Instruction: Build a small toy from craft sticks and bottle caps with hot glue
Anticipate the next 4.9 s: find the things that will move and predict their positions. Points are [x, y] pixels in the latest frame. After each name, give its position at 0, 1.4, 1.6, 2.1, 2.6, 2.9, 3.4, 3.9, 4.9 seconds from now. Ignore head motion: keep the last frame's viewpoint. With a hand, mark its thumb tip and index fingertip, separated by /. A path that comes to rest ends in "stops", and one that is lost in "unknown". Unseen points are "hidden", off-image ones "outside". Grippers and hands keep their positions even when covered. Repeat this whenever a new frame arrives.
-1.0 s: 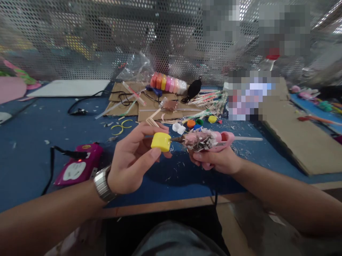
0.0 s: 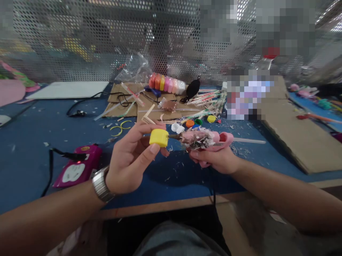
yellow bottle cap wheel: [159, 138] [179, 164] [182, 168] [179, 164] [166, 144] [166, 145] [167, 147] [168, 147] [168, 143]
pink hot glue gun: [207, 140] [208, 135] [208, 135] [216, 127] [214, 128] [215, 126] [214, 127] [213, 128] [209, 128]
L-shaped craft stick piece: [149, 115] [169, 138] [173, 142] [190, 131] [185, 138] [186, 140] [185, 142] [184, 143] [179, 139]
left hand: [160, 146]/[165, 130] [178, 173]/[192, 155] [181, 177]/[195, 161] [178, 172]/[184, 157] [169, 152]/[171, 139] [169, 153]/[173, 141] [172, 156]/[176, 142] [174, 155]/[176, 142] [176, 146]/[171, 139]
right hand: [185, 153]/[178, 142] [187, 142]/[187, 152] [185, 147]/[188, 151] [198, 133]/[202, 132] [196, 136]/[201, 131] [196, 137]/[201, 132] [194, 139]/[201, 132] [194, 139]/[201, 132] [191, 138]/[197, 137]

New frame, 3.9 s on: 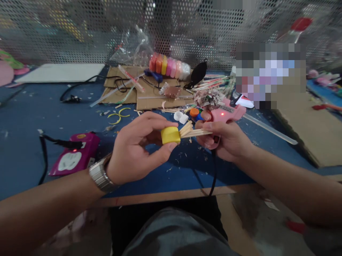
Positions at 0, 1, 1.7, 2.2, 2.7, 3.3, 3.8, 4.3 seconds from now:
L-shaped craft stick piece: [189, 132] [183, 127] stops
left hand: [177, 145]/[180, 130] [179, 135]/[174, 127] [181, 140]/[172, 130] [180, 137]/[171, 129] [180, 139]/[171, 129] [180, 140]/[171, 130] [181, 142]/[173, 131] [180, 145]/[174, 132]
right hand: [200, 126]/[208, 120] [197, 126]/[203, 125] stops

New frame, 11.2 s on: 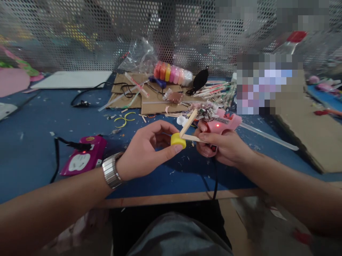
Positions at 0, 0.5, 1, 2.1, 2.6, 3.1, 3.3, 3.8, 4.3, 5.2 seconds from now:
yellow bottle cap wheel: [178, 142] [177, 142] [177, 142] [177, 141] [177, 142] [174, 136] [172, 134] [174, 136] [165, 127] [161, 125]
pink hot glue gun: [222, 124] [219, 125] [220, 126] [218, 125] [219, 126] [218, 124] [219, 124] [220, 122] [221, 116] [210, 111]
L-shaped craft stick piece: [187, 133] [185, 134] [185, 134] [185, 134] [185, 133] [179, 125] [177, 123] [178, 124] [167, 114] [164, 111]
left hand: [185, 149]/[178, 137] [184, 149]/[177, 137] [185, 149]/[177, 138] [185, 148]/[177, 137] [185, 148]/[176, 137] [182, 135]/[172, 130] [181, 132]/[171, 128] [182, 134]/[172, 129] [173, 125]/[160, 121] [169, 124]/[159, 120]
right hand: [197, 138]/[204, 133] [195, 137]/[203, 133] [194, 138]/[202, 133] [194, 137]/[202, 134] [196, 131]/[203, 136] [199, 123]/[201, 133] [201, 121]/[200, 131] [201, 122]/[200, 131] [203, 121]/[204, 118] [191, 122]/[192, 115]

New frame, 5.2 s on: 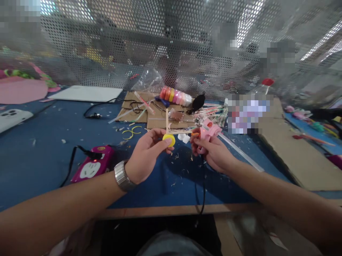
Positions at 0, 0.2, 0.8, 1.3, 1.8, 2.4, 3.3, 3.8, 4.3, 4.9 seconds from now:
yellow bottle cap wheel: [169, 140] [169, 141] [177, 149] [177, 150] [180, 156] [181, 163] [184, 158] [186, 162] [186, 163] [184, 159]
pink hot glue gun: [208, 131] [212, 130] [219, 134] [220, 136] [219, 136] [221, 136] [215, 141] stops
L-shaped craft stick piece: [172, 129] [172, 128] [181, 138] [182, 140] [185, 146] [191, 156] [203, 159] [206, 164] [206, 166] [204, 158]
left hand: [176, 139]/[166, 136] [175, 140]/[167, 137] [183, 149]/[173, 144] [183, 149]/[174, 142] [185, 156]/[178, 142] [187, 165]/[181, 155] [190, 164]/[183, 154] [191, 168]/[186, 159] [192, 169]/[188, 160] [191, 166]/[185, 155]
right hand: [193, 139]/[193, 132] [197, 138]/[196, 132] [201, 138]/[202, 138] [203, 139]/[203, 139] [203, 139]/[203, 139] [205, 140]/[205, 139] [198, 156]/[203, 147] [196, 161]/[202, 148] [195, 164]/[200, 148] [196, 163]/[202, 146]

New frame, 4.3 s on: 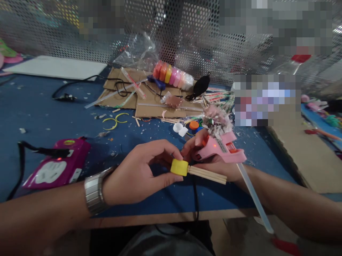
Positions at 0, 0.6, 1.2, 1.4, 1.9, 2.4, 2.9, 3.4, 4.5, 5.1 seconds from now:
yellow bottle cap wheel: [179, 168] [177, 162] [167, 145] [169, 145] [169, 142] [164, 137] [162, 136] [166, 143] [170, 152] [166, 148]
pink hot glue gun: [219, 144] [220, 140] [222, 132] [222, 132] [221, 133] [221, 132] [221, 130] [219, 131] [220, 138] [218, 136]
L-shaped craft stick piece: [205, 174] [203, 164] [173, 132] [174, 132] [173, 129] [167, 123] [166, 124] [172, 131] [175, 142] [171, 139]
left hand: [186, 177]/[181, 163] [185, 173]/[178, 156] [176, 147]/[165, 138] [176, 147]/[165, 139] [176, 145]/[166, 138] [173, 138]/[161, 134] [167, 136]/[158, 132] [172, 144]/[163, 138] [179, 156]/[167, 144] [177, 151]/[169, 140]
right hand: [191, 169]/[199, 149] [192, 169]/[201, 145] [204, 139]/[198, 138] [203, 138]/[196, 138] [203, 140]/[197, 136] [201, 138]/[197, 137] [202, 136]/[198, 137] [202, 136]/[195, 136] [192, 153]/[196, 145] [197, 144]/[195, 142]

